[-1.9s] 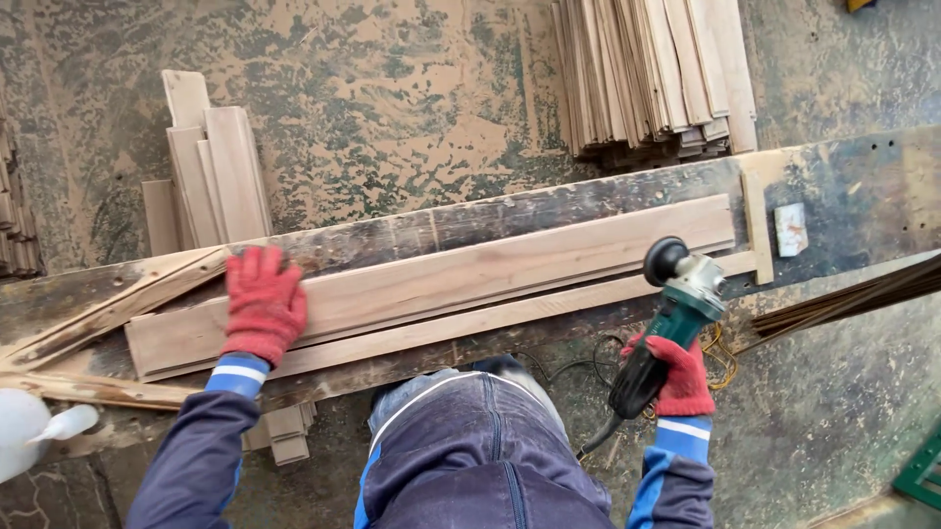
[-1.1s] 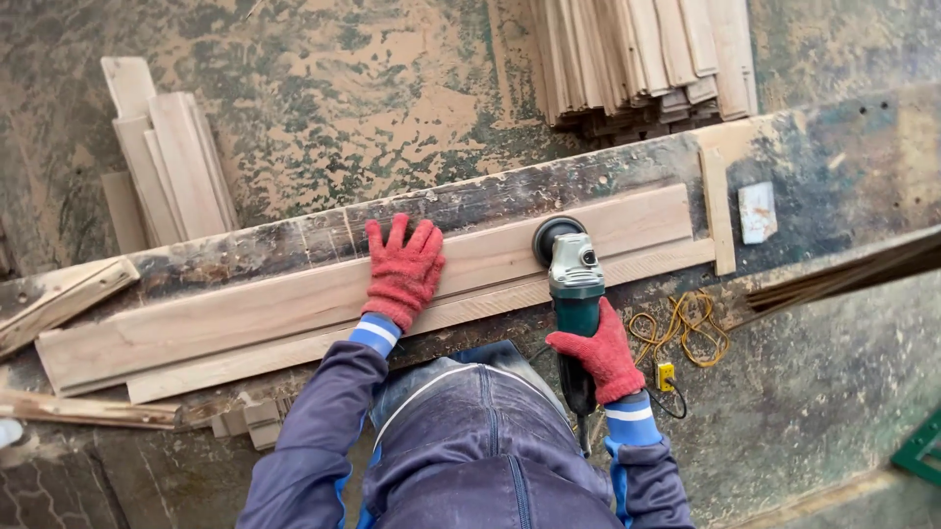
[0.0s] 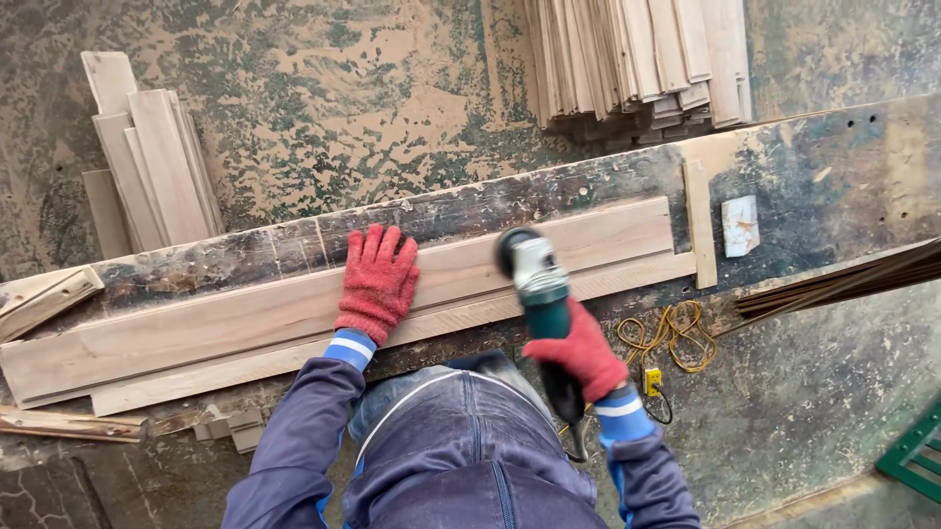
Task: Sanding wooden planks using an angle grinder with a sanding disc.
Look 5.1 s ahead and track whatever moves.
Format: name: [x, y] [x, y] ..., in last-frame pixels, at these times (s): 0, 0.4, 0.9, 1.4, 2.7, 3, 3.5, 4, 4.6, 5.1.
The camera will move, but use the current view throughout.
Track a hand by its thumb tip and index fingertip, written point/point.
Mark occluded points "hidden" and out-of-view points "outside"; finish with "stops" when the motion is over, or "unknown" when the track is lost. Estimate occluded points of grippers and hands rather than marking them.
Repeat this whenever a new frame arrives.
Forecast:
teal angle grinder with sanding disc: [545, 312] [650, 283] [604, 308] [659, 278] [695, 285] [740, 294] [549, 306] [623, 274] [546, 289] [486, 318]
left hand: [417, 265]/[413, 239] [414, 265]/[412, 239] [415, 265]/[412, 239] [413, 264]/[410, 238] [412, 261]/[411, 236] [412, 260]/[410, 235] [415, 261]/[413, 237] [411, 261]/[409, 235] [404, 252]/[396, 229] [407, 251]/[401, 226]
right hand: [518, 352]/[541, 308] [614, 305]/[637, 280] [572, 339]/[599, 306] [621, 296]/[649, 272] [661, 296]/[691, 276] [697, 311]/[722, 291] [525, 338]/[546, 297] [592, 297]/[610, 272] [514, 317]/[537, 282] [461, 350]/[483, 316]

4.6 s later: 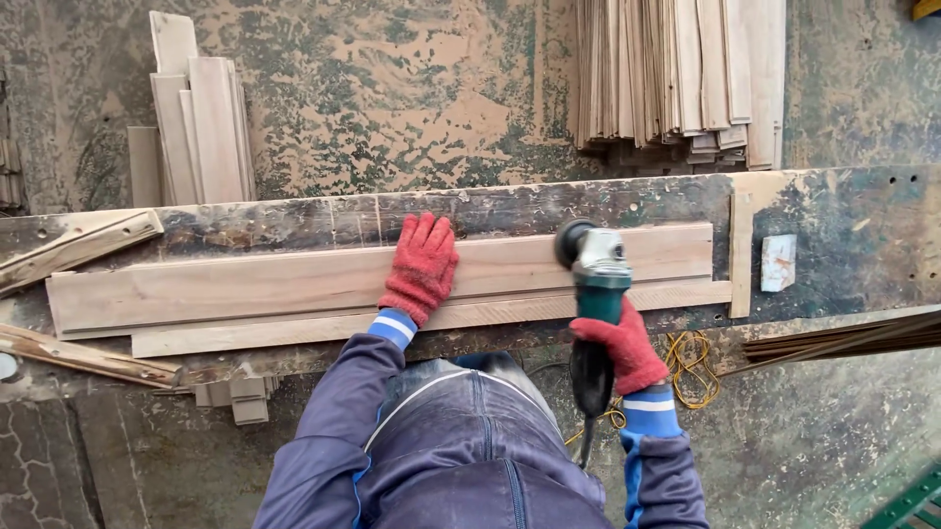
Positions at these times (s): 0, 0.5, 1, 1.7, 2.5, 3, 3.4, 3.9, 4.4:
teal angle grinder with sanding disc: [597, 306] [532, 325] [666, 377] [690, 428] [731, 421] [718, 431] [708, 439] [696, 450] [709, 460]
long wide wooden plank: [382, 278] [382, 278] [384, 278] [438, 267] [401, 127] [442, 263] [435, 248] [384, 277] [400, 277]
left hand: [457, 251]/[454, 227] [459, 251]/[458, 225] [483, 289]/[461, 240] [508, 277]/[506, 270] [260, 133]/[196, 93] [376, 279]/[393, 295] [373, 288]/[367, 300] [487, 272]/[474, 232] [505, 291]/[489, 236]
right hand: [563, 328]/[586, 298] [504, 353]/[527, 324] [639, 383]/[646, 370] [677, 447]/[673, 408] [725, 452]/[707, 405] unknown

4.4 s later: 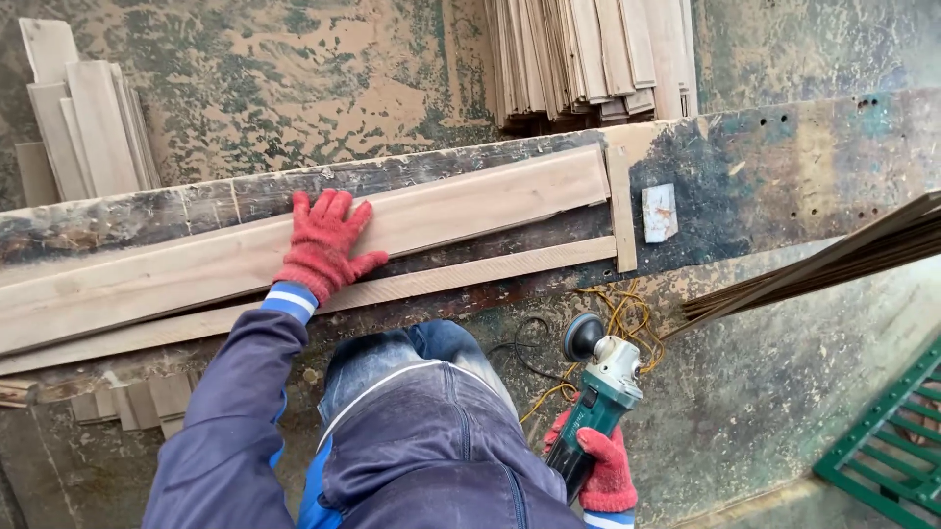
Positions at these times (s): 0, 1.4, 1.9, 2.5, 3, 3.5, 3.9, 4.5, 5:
teal angle grinder with sanding disc: [595, 407] hidden hidden [233, 384] [45, 394] [147, 387] [107, 390] [23, 399] outside
long wide wooden plank: [279, 256] [396, 234] [326, 260] stops
left hand: [386, 260]/[365, 206] [446, 255]/[446, 201] [147, 247]/[141, 264] outside outside/[68, 379] [90, 410]/[140, 380] [58, 418]/[106, 391] outside/[27, 397] outside

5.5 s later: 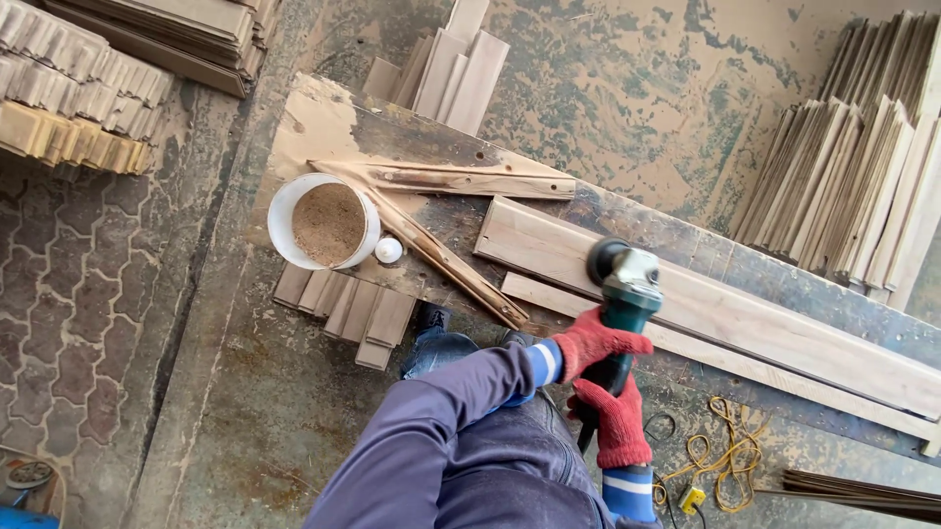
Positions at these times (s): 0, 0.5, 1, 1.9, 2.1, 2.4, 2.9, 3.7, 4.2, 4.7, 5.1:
teal angle grinder with sanding disc: [619, 323] [545, 277] [536, 282] [527, 280] [521, 271] [547, 280] [602, 299] [627, 314] [514, 281] [701, 345] [732, 358]
left hand: [643, 348]/[634, 330] [568, 301]/[563, 289] [559, 303]/[556, 292] [556, 303]/[546, 289] [546, 284]/[539, 276] [575, 300]/[560, 282] [637, 321]/[622, 307] [652, 337]/[644, 325] [552, 296]/[537, 283] [733, 375]/[714, 356] [766, 385]/[747, 366]
right hand: [581, 387]/[593, 368] [527, 358]/[538, 333] [519, 359]/[531, 338] [505, 358]/[528, 336] [497, 351]/[523, 332] [516, 356]/[540, 340] [571, 365]/[595, 352] [591, 376]/[598, 361] [494, 360]/[523, 319] [655, 400]/[672, 394] [685, 412]/[683, 400]

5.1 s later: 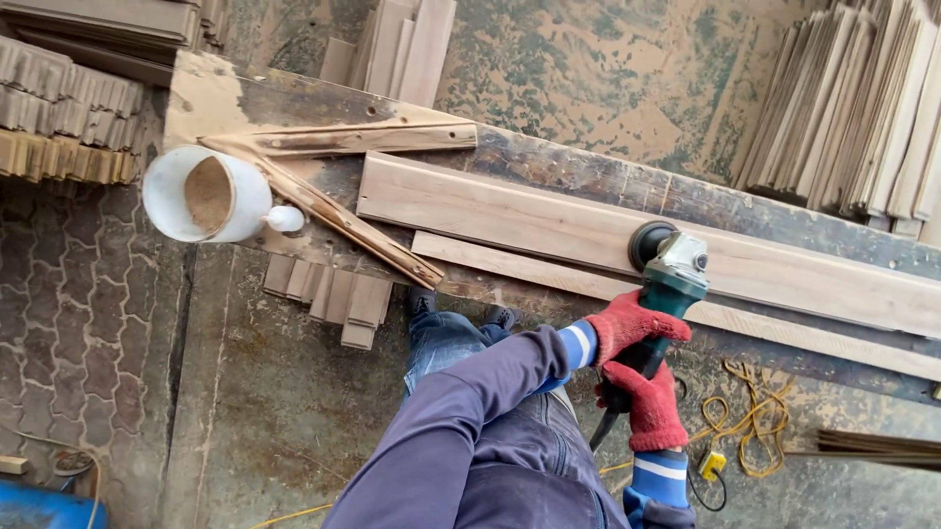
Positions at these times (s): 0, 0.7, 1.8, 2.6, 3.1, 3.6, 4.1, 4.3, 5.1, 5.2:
teal angle grinder with sanding disc: [659, 309] [439, 265] [456, 273] [429, 263] [404, 259] [481, 262] [424, 258] [402, 262] [410, 238] [391, 238]
left hand: [682, 333]/[675, 315] [475, 275]/[464, 264] [474, 294]/[470, 271] [445, 282]/[445, 272] [432, 270]/[429, 257] [496, 286]/[498, 272] [445, 281]/[447, 271] [428, 283]/[430, 279] [441, 248]/[438, 241] [431, 245]/[424, 240]
right hand: [613, 371]/[617, 360] [429, 352]/[457, 323] [424, 356]/[455, 336] [409, 351]/[436, 327] [379, 349]/[412, 315] [458, 346]/[477, 331] [423, 344]/[445, 311] [409, 343]/[427, 302] [388, 318]/[421, 299] [372, 314]/[407, 291]

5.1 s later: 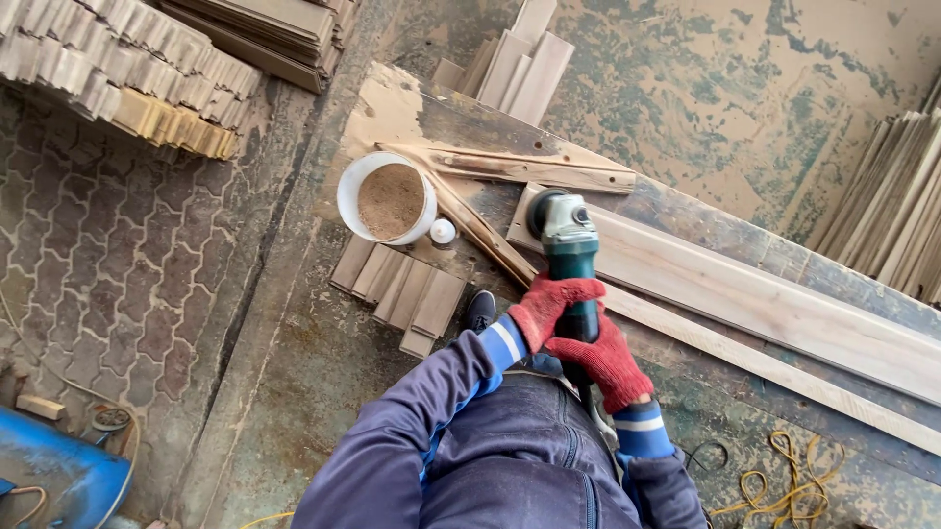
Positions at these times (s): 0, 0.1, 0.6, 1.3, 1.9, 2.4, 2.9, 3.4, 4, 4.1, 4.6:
teal angle grinder with sanding disc: [570, 273] [552, 270] [669, 319] [620, 321] [620, 305] [704, 314] [715, 323] [758, 348] [775, 381] [774, 381] [753, 372]
long wide wooden plank: [750, 301] [750, 301] [750, 301] [750, 301] [750, 301] [708, 299] [705, 305] [747, 316] stops
left hand: [605, 290]/[588, 280] [596, 285]/[572, 275] [696, 345]/[681, 328] [652, 344]/[638, 327] [661, 327]/[637, 309] [726, 341]/[722, 318] [737, 343]/[720, 314] [801, 384]/[785, 365] [809, 412]/[793, 390] [809, 412]/[792, 391] [789, 403]/[770, 381]
right hand: [544, 349]/[570, 334] [532, 343]/[559, 324] [621, 369]/[640, 363] [584, 376]/[604, 367] [593, 358]/[608, 344] [804, 323]/[856, 296] [800, 324]/[847, 300] [737, 428]/[738, 401] [727, 436]/[739, 421] [725, 435]/[736, 421] [707, 431]/[716, 413]

